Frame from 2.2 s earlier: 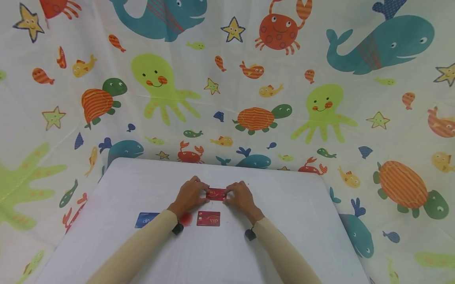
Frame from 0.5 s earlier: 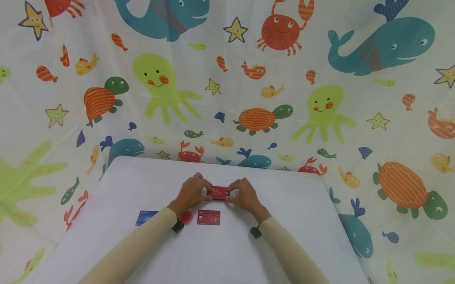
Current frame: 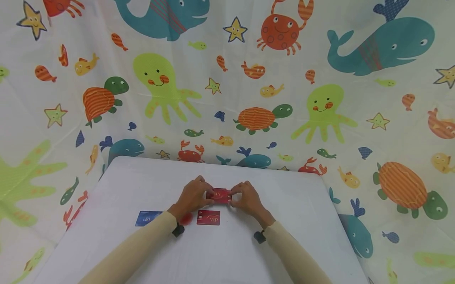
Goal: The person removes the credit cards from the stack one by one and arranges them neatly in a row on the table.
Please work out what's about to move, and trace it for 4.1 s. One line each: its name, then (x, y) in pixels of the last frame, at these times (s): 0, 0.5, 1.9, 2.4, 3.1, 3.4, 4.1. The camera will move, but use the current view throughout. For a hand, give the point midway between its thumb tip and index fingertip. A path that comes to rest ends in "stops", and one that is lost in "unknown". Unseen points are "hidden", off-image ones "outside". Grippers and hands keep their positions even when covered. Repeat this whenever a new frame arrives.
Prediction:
red VIP card: (221, 196) (223, 200) (230, 210) (232, 214) (235, 218) stops
left hand: (211, 198) (212, 202) (219, 212) (221, 215) (225, 219) stops
right hand: (224, 199) (226, 203) (233, 213) (235, 216) (238, 220) stops

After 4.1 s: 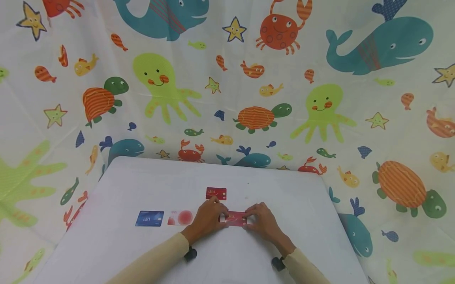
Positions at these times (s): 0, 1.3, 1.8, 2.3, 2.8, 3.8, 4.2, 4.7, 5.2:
red VIP card: (216, 193) (216, 193) (216, 193) (216, 193) (216, 193) (216, 193) (217, 193) (220, 195) (225, 198)
left hand: (226, 219) (214, 207) (209, 202) (206, 198) (206, 196) (205, 194) (206, 194) (210, 197) (214, 200)
right hand: (238, 221) (230, 207) (224, 201) (221, 196) (218, 195) (218, 196) (219, 196) (223, 197) (228, 200)

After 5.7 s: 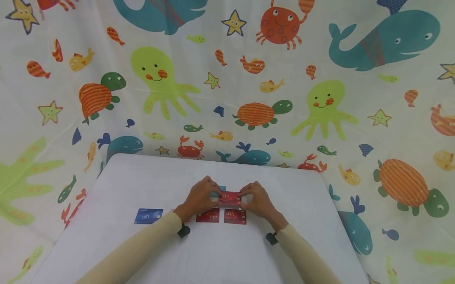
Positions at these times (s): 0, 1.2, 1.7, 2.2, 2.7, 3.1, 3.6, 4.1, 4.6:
red VIP card: (230, 199) (245, 207) (249, 211) (252, 213) (256, 214) (259, 216) stops
left hand: (219, 200) (233, 208) (238, 212) (242, 214) (246, 216) (249, 217) stops
right hand: (233, 201) (247, 209) (252, 214) (256, 216) (259, 217) stops

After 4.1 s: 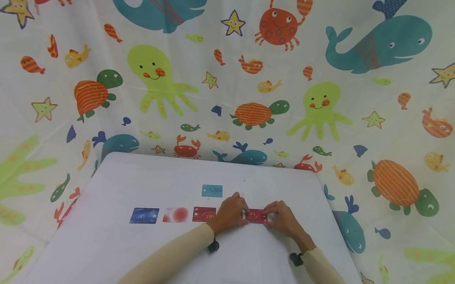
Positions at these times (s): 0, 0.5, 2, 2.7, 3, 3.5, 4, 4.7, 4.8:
left hand: (248, 217) (247, 218) (227, 210) (215, 204) (210, 202) (204, 198) (203, 196) stops
right hand: (258, 219) (258, 219) (238, 206) (231, 202) (229, 201) (223, 197) (218, 194) (214, 194) (214, 194)

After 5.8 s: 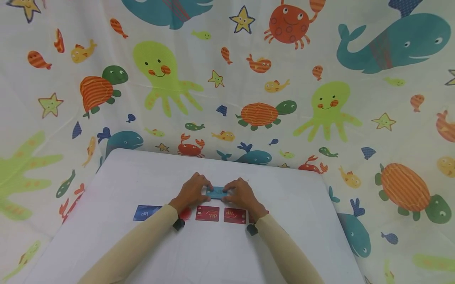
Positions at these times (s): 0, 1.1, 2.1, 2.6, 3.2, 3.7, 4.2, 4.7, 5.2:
light blue card: (218, 192) (225, 195) (234, 198) (241, 200) (245, 201) (250, 203) (254, 204) (257, 205) (262, 207)
left hand: (208, 195) (216, 197) (226, 199) (232, 201) (237, 203) (241, 205) (245, 206) (249, 207) (253, 209)
right hand: (218, 195) (226, 198) (237, 201) (243, 203) (248, 205) (252, 207) (256, 208) (260, 209) (265, 211)

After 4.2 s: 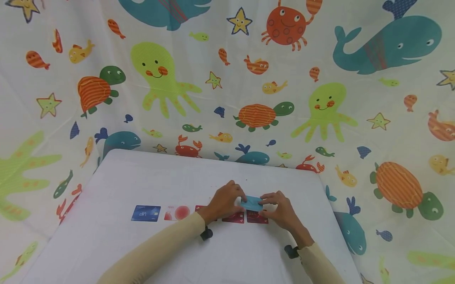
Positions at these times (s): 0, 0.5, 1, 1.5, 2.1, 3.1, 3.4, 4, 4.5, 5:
light blue card: (252, 204) (255, 205) (260, 207) (264, 208) (269, 209) (276, 212) (279, 213) (280, 215) stops
left hand: (244, 205) (247, 206) (251, 208) (255, 210) (261, 211) (268, 214) (271, 215) (273, 217) stops
right hand: (254, 208) (258, 209) (263, 210) (267, 212) (272, 213) (279, 216) (282, 217) stops

